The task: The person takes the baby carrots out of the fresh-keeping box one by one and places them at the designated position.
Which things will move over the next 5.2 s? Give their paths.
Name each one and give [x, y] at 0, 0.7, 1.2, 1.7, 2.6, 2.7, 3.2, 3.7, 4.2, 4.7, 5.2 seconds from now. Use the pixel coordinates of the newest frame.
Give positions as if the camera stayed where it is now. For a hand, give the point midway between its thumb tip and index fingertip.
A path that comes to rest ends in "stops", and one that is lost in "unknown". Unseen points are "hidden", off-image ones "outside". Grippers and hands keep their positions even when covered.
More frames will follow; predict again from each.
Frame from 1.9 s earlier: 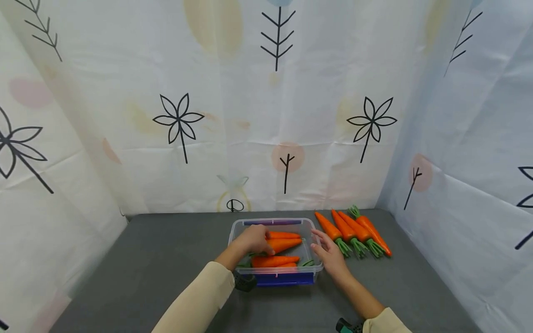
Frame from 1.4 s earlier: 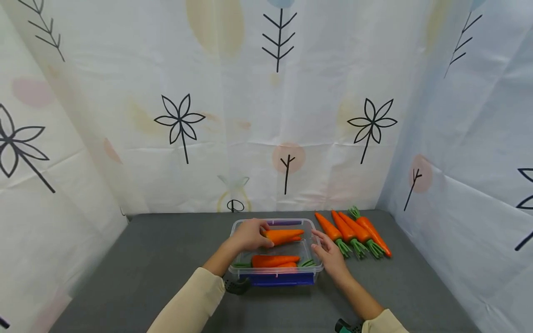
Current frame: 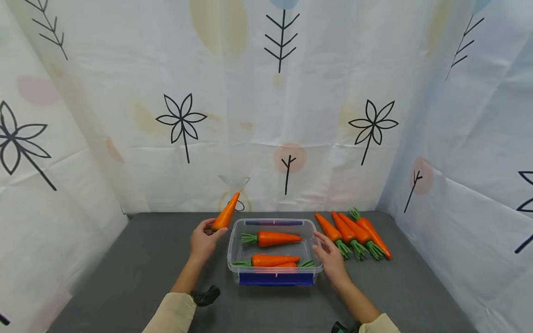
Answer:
orange carrot with green top: [224, 216] [217, 230] [220, 232] [217, 233] [220, 236] stops
orange carrot with green top: [272, 239] [272, 239] [272, 239] [272, 239] [272, 239] [272, 239] [272, 239] [272, 239] [276, 238] [279, 248] [279, 245]
left hand: [219, 225] [211, 237] [211, 237] [208, 237] [220, 219] [226, 217] [257, 225] [268, 234] [268, 242] stops

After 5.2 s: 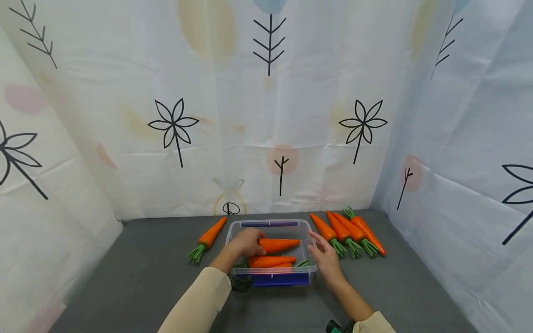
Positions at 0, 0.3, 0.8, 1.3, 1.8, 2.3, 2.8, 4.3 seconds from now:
orange carrot with green top: [274, 246] [271, 234] [260, 215] [233, 210] [206, 219] [195, 231] [195, 235] [191, 237]
left hand: [264, 247] [263, 240] [250, 221] [225, 218] [198, 227] [186, 239] [186, 243] [233, 216]

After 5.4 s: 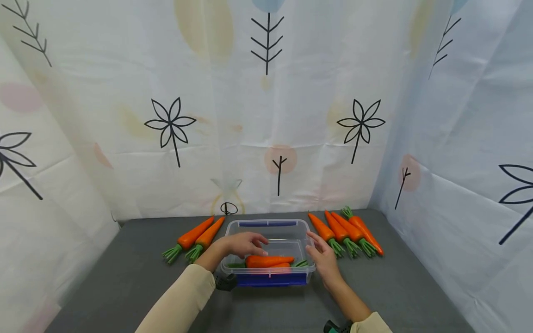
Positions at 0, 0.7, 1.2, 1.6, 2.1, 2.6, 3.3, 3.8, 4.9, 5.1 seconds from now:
orange carrot with green top: [263, 262] [265, 261] [261, 248] [251, 223] [221, 214] [194, 213] [171, 225] [170, 235] [169, 244] [169, 244]
left hand: [267, 252] [263, 265] [263, 250] [251, 226] [222, 215] [194, 215] [168, 229] [164, 239] [179, 222] [191, 216]

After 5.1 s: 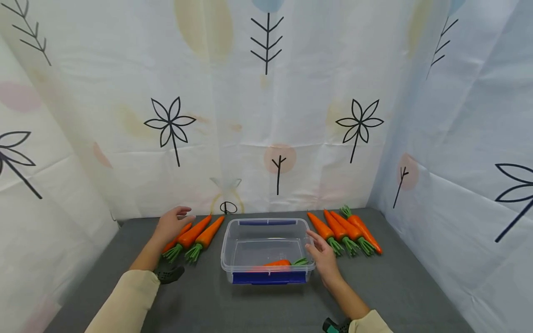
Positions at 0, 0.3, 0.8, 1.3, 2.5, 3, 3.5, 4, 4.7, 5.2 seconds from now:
orange carrot with green top: [277, 265] [277, 265] [277, 265] [277, 265] [277, 265] [280, 264] [270, 249] [247, 224] [206, 219] [176, 220]
left hand: [191, 215] [208, 213] [241, 219] [263, 235] [276, 266] [276, 266] [270, 248] [245, 224] [202, 219] [170, 222]

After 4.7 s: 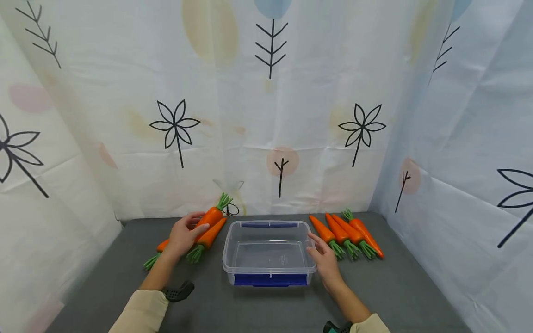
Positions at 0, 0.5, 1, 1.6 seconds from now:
orange carrot with green top: [208, 220] [179, 220] [163, 233] [162, 238]
left hand: [204, 220] [173, 222] [153, 236] [152, 243]

